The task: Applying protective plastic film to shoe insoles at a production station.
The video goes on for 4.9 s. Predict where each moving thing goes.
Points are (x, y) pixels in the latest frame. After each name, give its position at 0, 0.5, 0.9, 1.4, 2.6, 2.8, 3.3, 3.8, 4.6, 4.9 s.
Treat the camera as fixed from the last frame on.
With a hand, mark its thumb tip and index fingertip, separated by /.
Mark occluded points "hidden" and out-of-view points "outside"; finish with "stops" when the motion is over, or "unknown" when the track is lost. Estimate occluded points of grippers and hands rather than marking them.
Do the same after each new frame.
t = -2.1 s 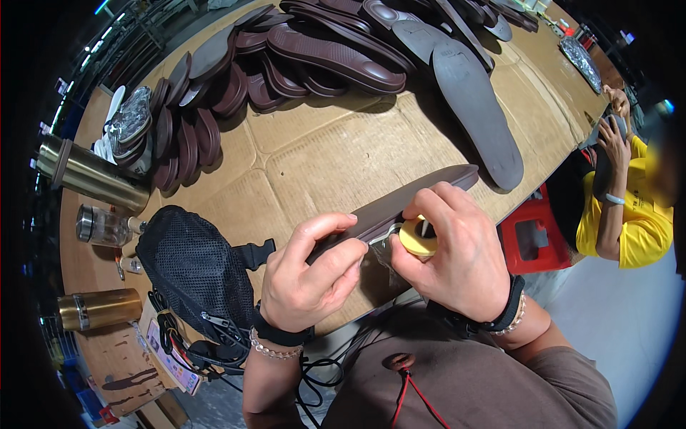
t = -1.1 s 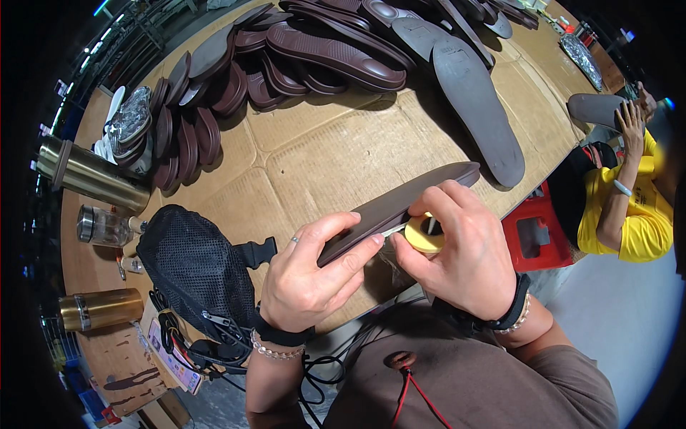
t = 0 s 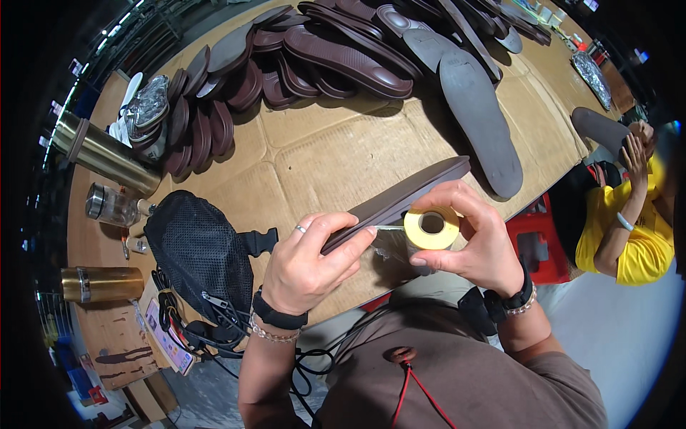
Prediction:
roll of clear film with yellow tape edge: (431, 232) (438, 234) (449, 221) (447, 220) (441, 211) (440, 212) (441, 208) (439, 211) (452, 208) (453, 213)
left hand: (345, 249)/(372, 230) (346, 249)/(373, 230) (343, 248)/(370, 230) (342, 247)/(370, 228) (350, 260)/(374, 232) (347, 260)/(380, 234) (345, 259)/(386, 223) (346, 262)/(386, 225) (344, 261)/(393, 220) (345, 260)/(393, 222)
right hand: (414, 258)/(419, 203) (420, 238)/(423, 204) (426, 227)/(424, 194) (428, 225)/(425, 193) (430, 234)/(409, 215) (429, 238)/(408, 218) (432, 238)/(409, 216) (435, 236)/(406, 214) (442, 224)/(441, 183) (434, 223)/(439, 199)

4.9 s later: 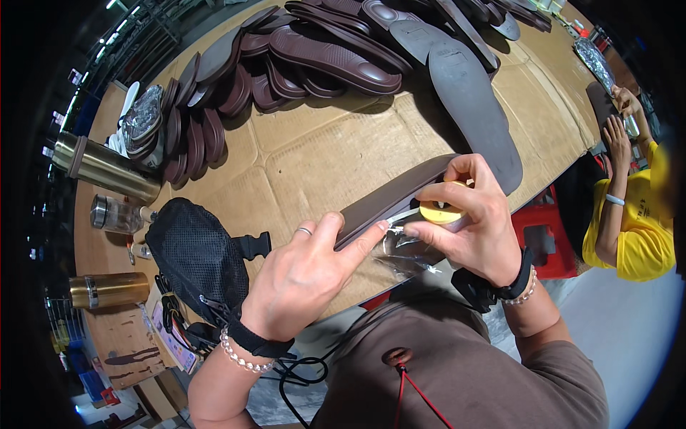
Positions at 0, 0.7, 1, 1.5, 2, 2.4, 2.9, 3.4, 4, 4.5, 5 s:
dark brown shoe sole: (383, 202) (382, 203) (382, 203) (383, 202) (379, 199) (368, 197) (340, 236) (337, 231) (349, 230) (357, 227) (360, 229)
roll of clear film with yellow tape edge: (443, 213) (451, 210) (446, 210) (442, 207) (438, 196) (429, 194) (405, 198) (408, 199) (411, 201) (432, 197) (436, 200)
left hand: (333, 264)/(379, 225) (341, 269)/(381, 231) (344, 273)/(383, 233) (344, 267)/(378, 230) (353, 264)/(391, 219) (338, 262)/(376, 222) (311, 283)/(330, 258) (314, 280)/(324, 251) (331, 277)/(372, 218) (333, 280)/(375, 224) (333, 283)/(378, 229)
right hand: (423, 225)/(428, 200) (429, 209)/(435, 194) (427, 209)/(436, 196) (425, 204)/(435, 193) (420, 197)/(425, 174) (410, 196)/(416, 171) (388, 207)/(393, 184) unknown

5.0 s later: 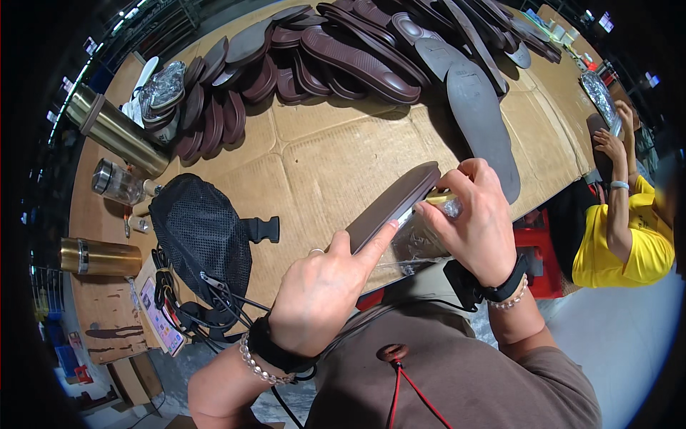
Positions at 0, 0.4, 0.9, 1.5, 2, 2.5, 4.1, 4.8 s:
dark brown shoe sole: (372, 222) (371, 222) (368, 223) (367, 216) (356, 231) (354, 236) (354, 236) (364, 239)
roll of clear film with yellow tape edge: (444, 203) (442, 202) (439, 196) (433, 175) (430, 170) (432, 169) (429, 178) (447, 177)
left hand: (340, 271)/(389, 223) (341, 272)/(387, 220) (338, 271)/(392, 219) (332, 263)/(386, 208) (334, 296)/(362, 266) outside/(322, 421) (384, 194)/(380, 154) (392, 206)/(410, 153)
right hand: (428, 206)/(443, 186) (429, 205)/(443, 186) (427, 200)/(442, 179) (416, 192)/(416, 162) (413, 184)/(415, 158) (414, 189)/(415, 161) (410, 191)/(409, 160) (425, 194)/(433, 157)

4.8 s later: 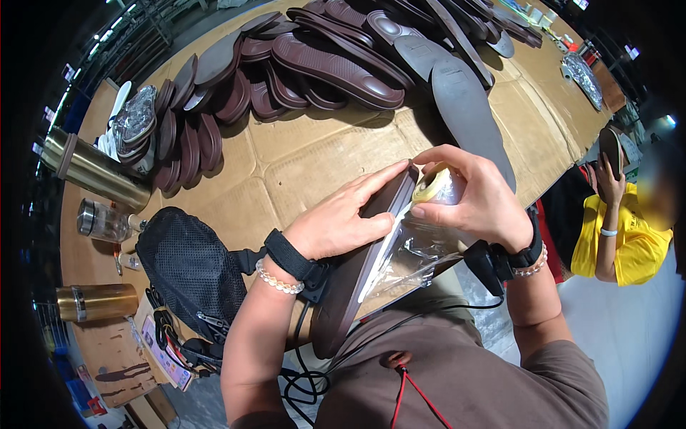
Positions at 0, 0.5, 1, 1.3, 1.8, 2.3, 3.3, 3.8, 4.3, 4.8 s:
dark brown shoe sole: (359, 261) (357, 264) (356, 263) (359, 263) (362, 260) (364, 263) (346, 267) (347, 272) (347, 263) (349, 265)
roll of clear film with yellow tape edge: (439, 188) (436, 183) (431, 185) (433, 186) (432, 185) (432, 186) (395, 179) stops
left hand: (385, 223)/(398, 163) (384, 221)/(398, 164) (384, 224)/(396, 162) (383, 232)/(399, 163) (396, 203)/(399, 155) (388, 240)/(390, 169) (352, 292)/(352, 199) (351, 318)/(343, 206) (360, 282)/(341, 201) (364, 200)/(350, 144)
right hand: (418, 209)/(424, 167) (419, 195)/(432, 165) (418, 194)/(430, 170) (417, 194)/(431, 171) (416, 195)/(431, 170) (418, 196)/(432, 175) (383, 190)/(395, 165) stops

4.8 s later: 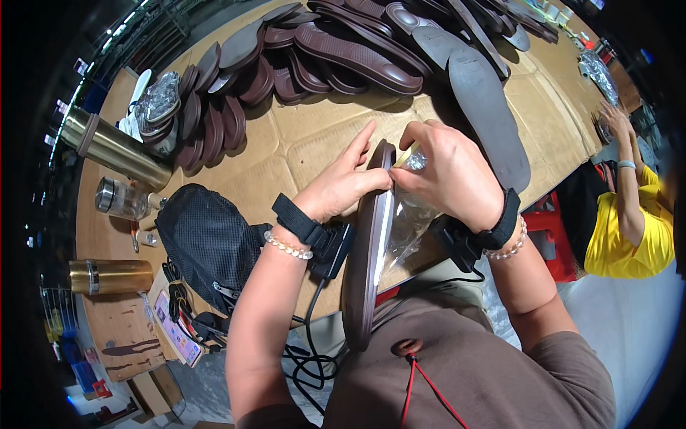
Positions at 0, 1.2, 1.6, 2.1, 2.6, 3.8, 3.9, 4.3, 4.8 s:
dark brown shoe sole: (368, 241) (369, 242) (367, 244) (367, 243) (364, 242) (366, 238) (367, 239) (381, 246) (387, 264)
roll of clear film with yellow tape edge: (413, 161) (434, 140) (429, 141) (425, 148) (419, 142) (424, 117) (425, 117) (443, 125) (457, 147)
left hand: (385, 179)/(371, 127) (389, 202)/(390, 132) (384, 199)/(389, 126) (390, 194)/(396, 144) (384, 179)/(388, 138) (384, 179)/(385, 113) (385, 178)/(385, 112) (401, 176)/(398, 129) (405, 224)/(390, 138)
right hand: (402, 171)/(417, 149) (411, 167)/(425, 109) (410, 163)/(424, 110) (410, 169)/(423, 115) (407, 170)/(409, 101) (404, 139)/(417, 82) (404, 139)/(417, 82) (420, 146)/(441, 86) (431, 173)/(450, 104)

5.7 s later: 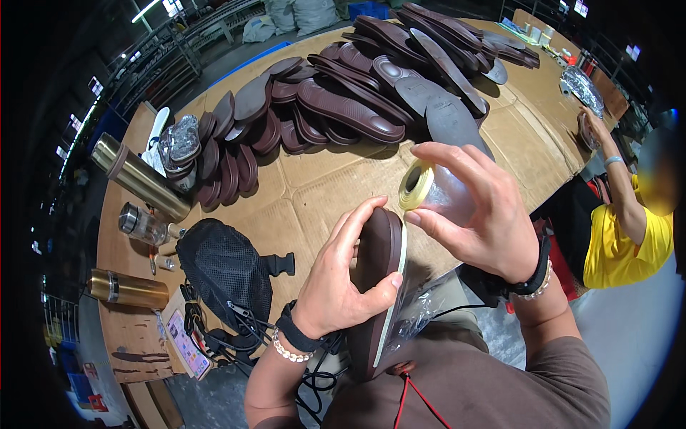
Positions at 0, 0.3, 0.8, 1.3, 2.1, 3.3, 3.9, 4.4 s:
dark brown shoe sole: (377, 277) (378, 275) (366, 228) (384, 241) (391, 264) (380, 280) (376, 284) (375, 290)
roll of clear film with yellow tape edge: (435, 192) (432, 194) (446, 168) (449, 196) (468, 212) (456, 247) (455, 234) (449, 239)
left hand: (395, 282)/(378, 199) (395, 284)/(381, 200) (371, 258)/(396, 150) (404, 259)/(407, 184) (403, 304)/(416, 215) (407, 300)/(388, 230) (406, 305)/(392, 241) (406, 309)/(393, 244)
right hand: (417, 212)/(422, 152) (418, 215)/(418, 158) (436, 201)/(443, 113) (429, 222)/(449, 159) (442, 240)/(462, 169) (434, 285)/(455, 209) (427, 270)/(456, 189) (424, 272)/(452, 200)

